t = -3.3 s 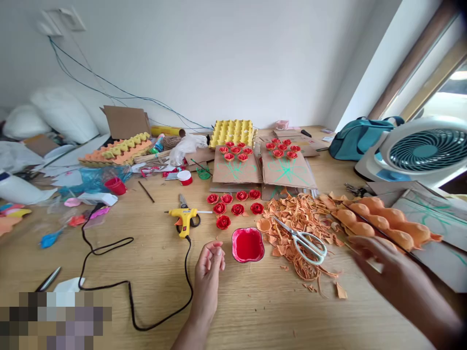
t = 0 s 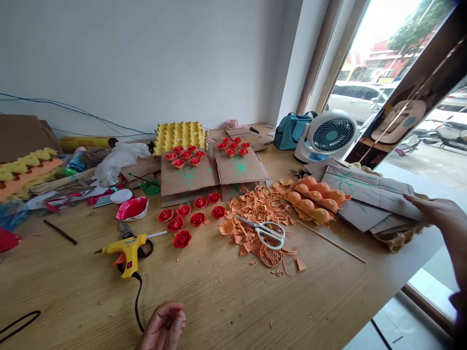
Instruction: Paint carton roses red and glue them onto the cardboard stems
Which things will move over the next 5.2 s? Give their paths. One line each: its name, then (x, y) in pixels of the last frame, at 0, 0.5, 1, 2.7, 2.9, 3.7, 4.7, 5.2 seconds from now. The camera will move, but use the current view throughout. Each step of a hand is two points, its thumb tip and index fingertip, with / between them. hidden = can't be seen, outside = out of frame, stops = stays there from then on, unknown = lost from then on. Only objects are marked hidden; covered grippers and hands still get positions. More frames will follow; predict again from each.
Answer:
cardboard sheet with green stems: hidden hidden (374, 196) hidden hidden (322, 240) (214, 239) (214, 290)

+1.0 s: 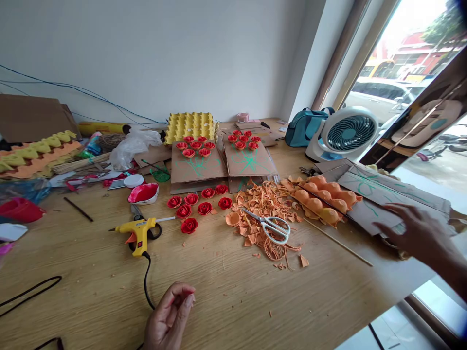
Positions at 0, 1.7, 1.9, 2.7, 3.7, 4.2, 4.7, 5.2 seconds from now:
cardboard sheet with green stems: (387, 199) hidden hidden (329, 237) (221, 227) (218, 275) (219, 278) (222, 282)

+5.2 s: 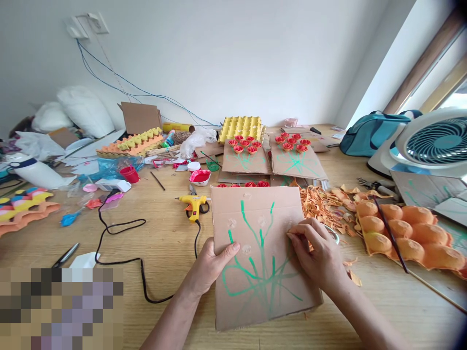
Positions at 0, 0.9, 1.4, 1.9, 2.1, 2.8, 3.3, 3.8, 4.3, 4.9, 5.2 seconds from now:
cardboard sheet with green stems: (263, 257) (264, 262) (256, 253) (178, 277) (234, 303) (261, 310) (248, 306) (251, 293) stops
left hand: (238, 244)/(235, 240) (234, 242)/(231, 238) (225, 235)/(220, 228) (149, 266)/(145, 258) (204, 286)/(201, 275) (218, 282)/(208, 257) (213, 274)/(209, 252) (208, 261)/(203, 249) (204, 231)/(204, 225) (207, 216)/(211, 215) (202, 216)/(206, 219)
right hand: (294, 232)/(292, 237) (374, 214)/(374, 216) (317, 224)/(312, 223) (306, 227)/(300, 227) (283, 249)/(275, 245) (292, 264)/(282, 249) (282, 261)/(276, 250) unknown

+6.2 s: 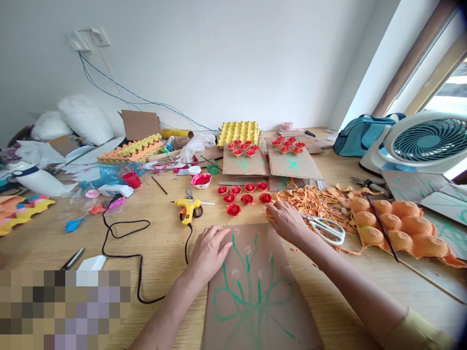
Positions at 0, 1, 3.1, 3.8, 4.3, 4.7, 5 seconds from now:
cardboard sheet with green stems: (255, 285) (253, 290) hidden (327, 252) (302, 269) (282, 284) (264, 298)
left hand: (228, 242)/(232, 232) (220, 333)/(222, 285) (213, 342)/(214, 317) (208, 339)/(211, 320) (208, 338)/(211, 322) (219, 336)/(223, 319) (221, 311)/(218, 281)
right hand: (269, 218)/(269, 208) (295, 306)/(286, 278) unknown

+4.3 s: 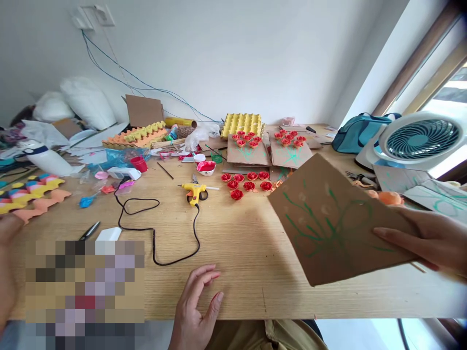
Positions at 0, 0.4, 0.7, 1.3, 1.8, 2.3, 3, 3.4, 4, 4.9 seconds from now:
cardboard sheet with green stems: (296, 241) (278, 252) (262, 262) (252, 247) (253, 240) stops
red carton rose: (249, 186) (249, 186) (249, 186) (249, 186) (249, 186) (249, 186) (251, 195) (252, 201) (250, 205) (259, 202)
red carton rose: (236, 194) (236, 194) (236, 194) (236, 194) (236, 194) (236, 194) (236, 194) (236, 195) (237, 195) (236, 205)
left hand: (216, 289)/(218, 278) (225, 287)/(227, 277) (227, 270)/(222, 251) (219, 253)/(218, 237) (224, 286)/(228, 249) (230, 282)/(233, 247) (231, 206)/(230, 189) (237, 207)/(232, 188) (240, 200)/(236, 186) (238, 212)/(235, 191)

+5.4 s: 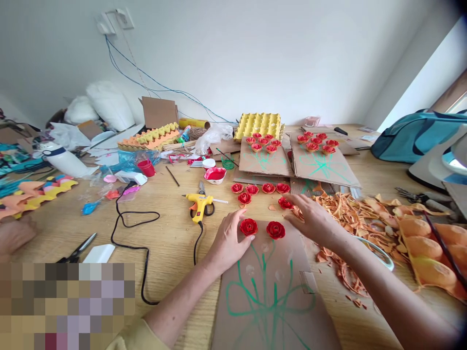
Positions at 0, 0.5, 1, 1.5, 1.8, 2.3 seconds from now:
red carton rose: (285, 202) (286, 202) (264, 252) (263, 256) stops
left hand: (248, 236)/(247, 210) (249, 237)/(250, 214) (241, 227)/(242, 209) (238, 225)/(239, 209) (233, 223)/(237, 210) (231, 219)/(235, 211)
right hand: (285, 216)/(280, 199) (281, 206)/(281, 194) (266, 260)/(252, 237) (273, 247)/(264, 223) (301, 207)/(296, 198) (268, 194)/(267, 185)

